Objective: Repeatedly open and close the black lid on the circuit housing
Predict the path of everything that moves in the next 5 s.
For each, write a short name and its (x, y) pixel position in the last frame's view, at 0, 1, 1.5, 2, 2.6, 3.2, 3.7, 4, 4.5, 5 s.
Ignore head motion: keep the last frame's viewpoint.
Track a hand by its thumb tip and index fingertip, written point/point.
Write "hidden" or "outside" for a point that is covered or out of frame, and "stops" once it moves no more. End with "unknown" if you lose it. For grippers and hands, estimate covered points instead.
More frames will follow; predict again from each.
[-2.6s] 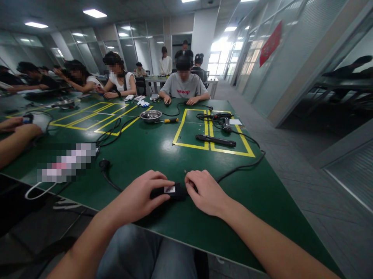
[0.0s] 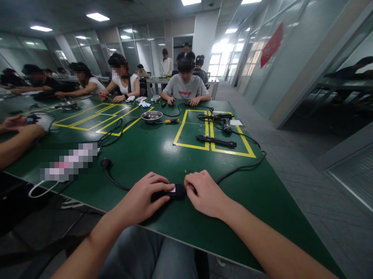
black lid with white label: (173, 189) (170, 178) (170, 178) (170, 182) (170, 176) (171, 177) (171, 178) (172, 186) (169, 175) (171, 177)
left hand: (168, 196)/(177, 190) (163, 199)/(165, 193) (161, 189)/(163, 193) (166, 188)/(176, 180) (166, 182)/(170, 179) (162, 199)/(165, 191) (168, 180)/(175, 176) (168, 190)/(177, 182) (167, 181)/(171, 176) (164, 202)/(170, 190)
right hand: (187, 187)/(188, 194) (179, 201)/(178, 189) (186, 190)/(190, 194) (189, 188)/(190, 194) (188, 189)/(187, 193) (181, 198)/(179, 189) (189, 186)/(189, 188) (190, 185)/(190, 189) (187, 188)/(188, 191) (180, 201)/(180, 192)

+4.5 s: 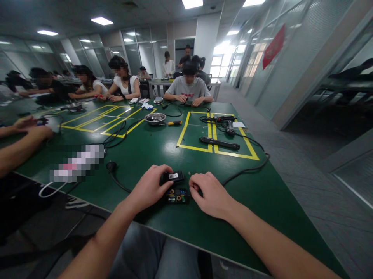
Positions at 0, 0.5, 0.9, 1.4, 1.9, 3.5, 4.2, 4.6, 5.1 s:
black lid with white label: (173, 177) (175, 178) (175, 179) (176, 189) (178, 193) (180, 192) (177, 182) (175, 175) (172, 175)
left hand: (171, 182)/(174, 178) (168, 203)/(173, 192) (165, 185)/(171, 184) (170, 192)/(181, 185) (173, 198)/(183, 196) (175, 199)/(183, 196) (170, 181)/(173, 181) (169, 175)/(173, 177) (168, 192)/(170, 187)
right hand: (191, 190)/(192, 192) (183, 202)/(183, 193) (189, 190)/(188, 188) (192, 183)/(190, 187) (191, 186)/(190, 189) unknown

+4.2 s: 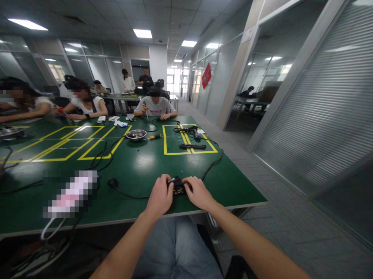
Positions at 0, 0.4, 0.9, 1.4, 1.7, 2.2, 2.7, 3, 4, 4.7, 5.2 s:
left hand: (170, 183)/(172, 182) (166, 180)/(170, 180) (171, 192)/(170, 188) (167, 189)/(168, 185) (162, 186)/(165, 178) (169, 185)/(173, 177) (170, 191)/(175, 184) stops
right hand: (186, 185)/(181, 184) (184, 185)/(182, 186) (176, 192)/(176, 185) (179, 188)/(177, 182) (182, 183)/(181, 185) (185, 184)/(182, 187) (185, 184)/(183, 188) (184, 184)/(182, 186) (178, 191)/(174, 184) stops

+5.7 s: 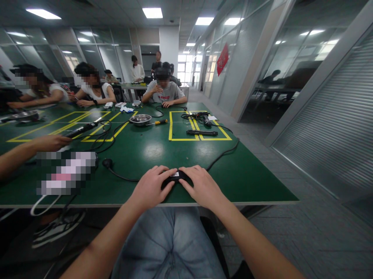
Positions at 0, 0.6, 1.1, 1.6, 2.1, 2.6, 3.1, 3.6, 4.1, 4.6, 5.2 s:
black lid with white label: (177, 174) (176, 174) (177, 174) (177, 174) (177, 175) (169, 167) (168, 167) (168, 167) (175, 171) (178, 176) (169, 166)
left hand: (172, 181)/(177, 171) (172, 181)/(177, 172) (172, 182)/(177, 172) (172, 181)/(177, 172) (172, 180)/(178, 172) (164, 168)/(165, 167) (169, 184)/(172, 176) (162, 178)/(162, 182) (174, 174)/(180, 169) (177, 183)/(182, 176) (165, 168)/(166, 169)
right hand: (181, 180)/(177, 172) (181, 180)/(177, 172) (181, 180)/(177, 172) (181, 180)/(177, 172) (181, 180)/(177, 171) (184, 179)/(183, 171) (182, 184)/(178, 173) (190, 176)/(190, 180) (191, 179)/(188, 179) (190, 179)/(187, 179) (188, 181)/(186, 176)

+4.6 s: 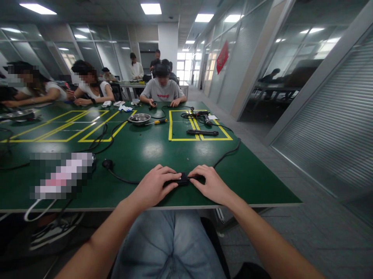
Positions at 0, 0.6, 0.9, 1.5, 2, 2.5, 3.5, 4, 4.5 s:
black lid with white label: (178, 177) (168, 167) (168, 168) (168, 168) (173, 174) (166, 170) (180, 179) stops
left hand: (177, 184)/(183, 177) (165, 169)/(166, 170) (169, 180)/(169, 179) (162, 182)/(163, 187) (170, 172)/(176, 169) (166, 173)/(170, 170) (175, 185)/(183, 179) (175, 185)/(184, 179) (172, 183)/(178, 168)
right hand: (190, 180)/(187, 180) (188, 182)/(186, 177) (183, 185)/(180, 175) (188, 179)/(189, 182) (194, 181)/(191, 180) (192, 182)/(189, 182) (201, 188)/(194, 188) unknown

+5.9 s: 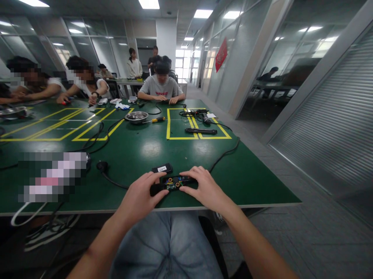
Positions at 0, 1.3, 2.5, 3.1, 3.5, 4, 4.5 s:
black lid with white label: (163, 169) (163, 169) (178, 181) (176, 177) (165, 168) stops
left hand: (164, 189)/(166, 176) (160, 184)/(166, 186) (176, 186)/(183, 182) (173, 180)/(178, 168) (164, 170)/(164, 171) (168, 188)/(169, 182) (162, 176)/(164, 178)
right hand: (180, 188)/(178, 177) (189, 181)/(184, 183) (192, 183)/(189, 182) (191, 182)/(188, 182) (183, 187)/(181, 176) (181, 188)/(178, 177) (189, 181)/(187, 183)

